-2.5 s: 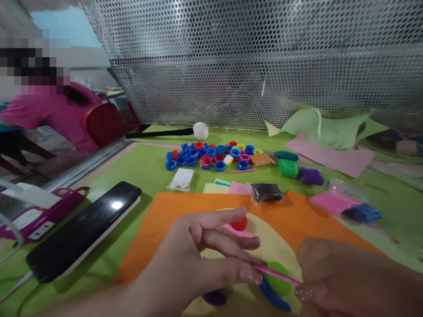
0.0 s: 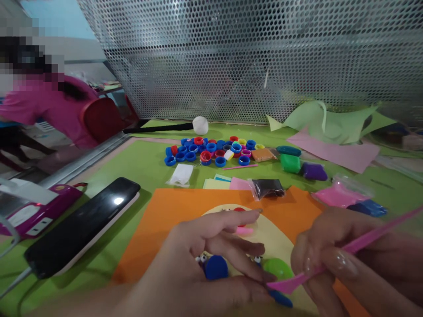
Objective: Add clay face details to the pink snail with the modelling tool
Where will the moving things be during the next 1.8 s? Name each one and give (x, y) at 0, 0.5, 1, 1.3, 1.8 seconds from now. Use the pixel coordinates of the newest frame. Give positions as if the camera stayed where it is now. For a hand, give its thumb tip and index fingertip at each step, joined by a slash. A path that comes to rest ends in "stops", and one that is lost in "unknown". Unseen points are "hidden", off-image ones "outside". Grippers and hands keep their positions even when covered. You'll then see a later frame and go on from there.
pink plastic modelling tool: (347, 249) (329, 244) (298, 248) (290, 247) (289, 248)
left hand: (269, 297)/(263, 212) (274, 305)/(271, 224) (275, 316)/(270, 229) outside/(270, 234) outside/(264, 236)
right hand: (326, 251)/(313, 267) (309, 240)/(304, 263) (286, 222)/(281, 250) (279, 222)/(282, 258) (277, 224)/(284, 262)

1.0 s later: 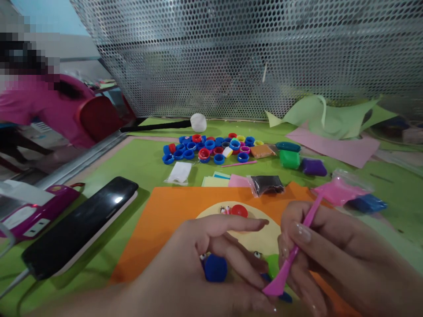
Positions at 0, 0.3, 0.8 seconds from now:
pink plastic modelling tool: (297, 245) (289, 244) (288, 245)
left hand: (274, 314)/(269, 227) outside/(268, 231) outside/(263, 233)
right hand: (285, 219)/(280, 247) (277, 219)/(281, 255) (276, 221)/(283, 260)

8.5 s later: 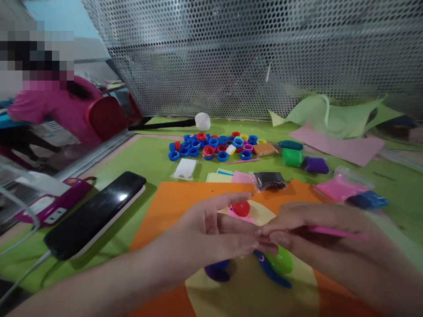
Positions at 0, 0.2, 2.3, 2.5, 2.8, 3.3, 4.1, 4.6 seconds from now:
pink plastic modelling tool: (320, 230) (329, 241) hidden hidden hidden hidden (321, 226) (294, 189)
left hand: (264, 240)/(256, 199) (262, 236)/(252, 199) (256, 241)/(252, 187) (257, 241)/(252, 186) (257, 247)/(253, 188) (256, 245)/(253, 196) (254, 227)/(253, 198) (220, 172)/(219, 170)
right hand: (267, 235)/(261, 244) (269, 249)/(261, 251) unknown

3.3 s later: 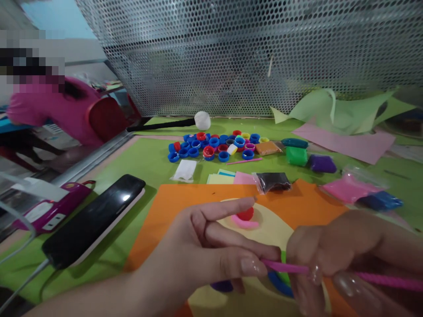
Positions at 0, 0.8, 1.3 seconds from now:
pink plastic modelling tool: hidden (341, 244) (304, 195)
left hand: (264, 264)/(258, 203) (261, 242)/(258, 205) (221, 176)/(221, 173)

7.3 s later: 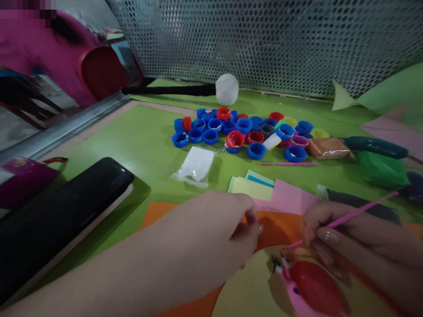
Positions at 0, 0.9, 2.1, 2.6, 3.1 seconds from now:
pink plastic modelling tool: (341, 221) (340, 203) (328, 200) (320, 202) (322, 197)
left hand: (249, 226)/(239, 245) (242, 236)/(247, 209) (223, 230)/(279, 176) (218, 258)/(265, 202) (215, 254)/(252, 212)
right hand: (315, 227)/(312, 252) (316, 198)/(296, 199) (311, 194)/(291, 192) (308, 195)/(288, 190) (303, 195)/(285, 187)

